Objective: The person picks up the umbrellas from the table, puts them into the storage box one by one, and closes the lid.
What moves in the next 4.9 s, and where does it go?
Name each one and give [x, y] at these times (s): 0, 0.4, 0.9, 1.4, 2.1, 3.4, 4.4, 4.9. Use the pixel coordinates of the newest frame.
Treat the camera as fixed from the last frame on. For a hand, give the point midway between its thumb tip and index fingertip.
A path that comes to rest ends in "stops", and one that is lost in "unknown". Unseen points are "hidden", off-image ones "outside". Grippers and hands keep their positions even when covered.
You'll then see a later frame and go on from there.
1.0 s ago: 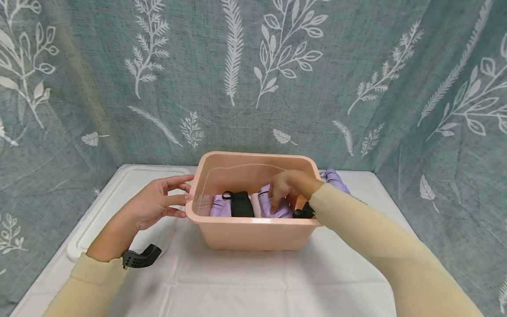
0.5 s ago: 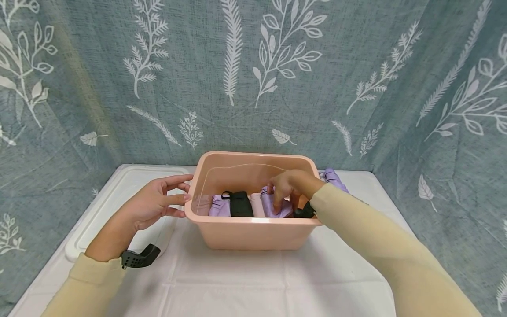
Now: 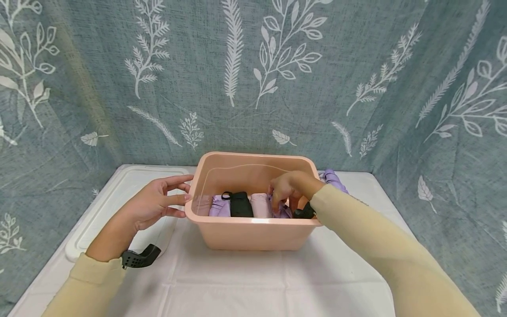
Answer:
right hand: [260, 204] [262, 198] [262, 189] [274, 175] [303, 163] [326, 177] [319, 183] [318, 184]

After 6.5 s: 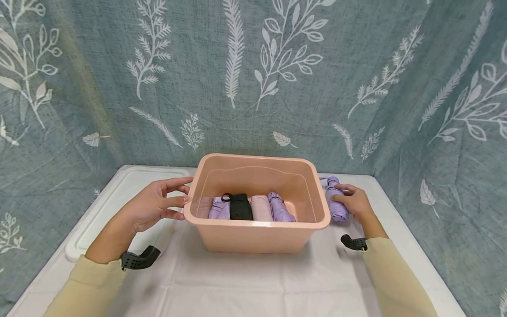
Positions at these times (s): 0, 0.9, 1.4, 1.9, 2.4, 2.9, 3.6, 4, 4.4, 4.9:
folded lavender umbrella with yellow tag: [336, 200] [335, 205] [336, 206] [338, 203] [338, 200] [339, 193] [321, 180] [305, 178] [299, 177] [293, 183]
right hand: [321, 190] [319, 195] [320, 196] [324, 193] [323, 193] [324, 185] [306, 171] [291, 167] [282, 166] [270, 174]

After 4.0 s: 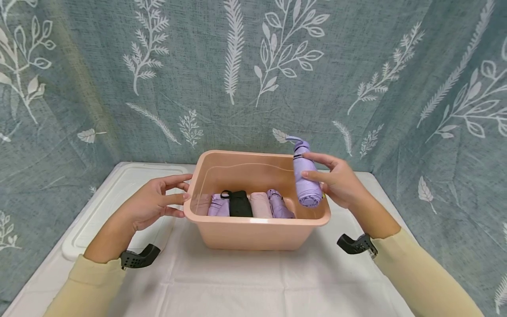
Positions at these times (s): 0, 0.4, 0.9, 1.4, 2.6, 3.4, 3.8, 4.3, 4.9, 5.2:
folded lavender umbrella with yellow tag: [306, 175] [299, 174] [293, 180] [287, 189] [290, 204] stops
right hand: [291, 164] [282, 163] [270, 171] [263, 181] [266, 200] [271, 196] [274, 190] [280, 185] [285, 181] [292, 176]

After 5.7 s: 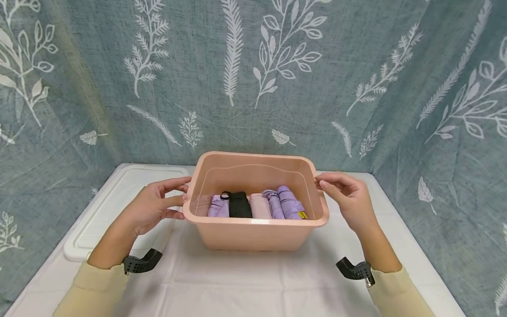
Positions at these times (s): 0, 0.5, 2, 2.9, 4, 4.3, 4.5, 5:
left hand: [184, 186] [164, 181] [139, 193] [136, 196] [137, 199] stops
right hand: [307, 181] [313, 198] [300, 223] stops

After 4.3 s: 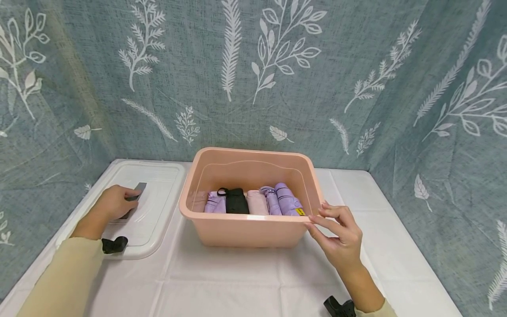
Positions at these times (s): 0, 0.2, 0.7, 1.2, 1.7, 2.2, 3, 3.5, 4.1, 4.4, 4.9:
white box lid with gray handle: [131, 202] [131, 202] [131, 201] [132, 201] [131, 201] [127, 199] [126, 179] [132, 163] [147, 156] [163, 152] [196, 148]
left hand: [133, 196] [133, 196] [133, 197] [133, 197] [133, 197] [129, 195] [128, 175] [134, 159] [148, 153] [162, 151] [193, 150]

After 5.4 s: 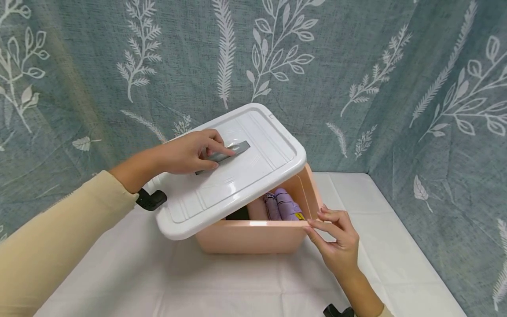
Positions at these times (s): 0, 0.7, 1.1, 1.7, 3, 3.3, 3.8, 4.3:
white box lid with gray handle: [222, 158] [247, 167] [251, 170] [255, 178] [251, 183] stops
left hand: [218, 161] [239, 172] [244, 175] [249, 181] [248, 185] [246, 184] [242, 183] [233, 183]
right hand: [296, 223] [302, 223] [310, 224] [305, 222] [295, 220] stops

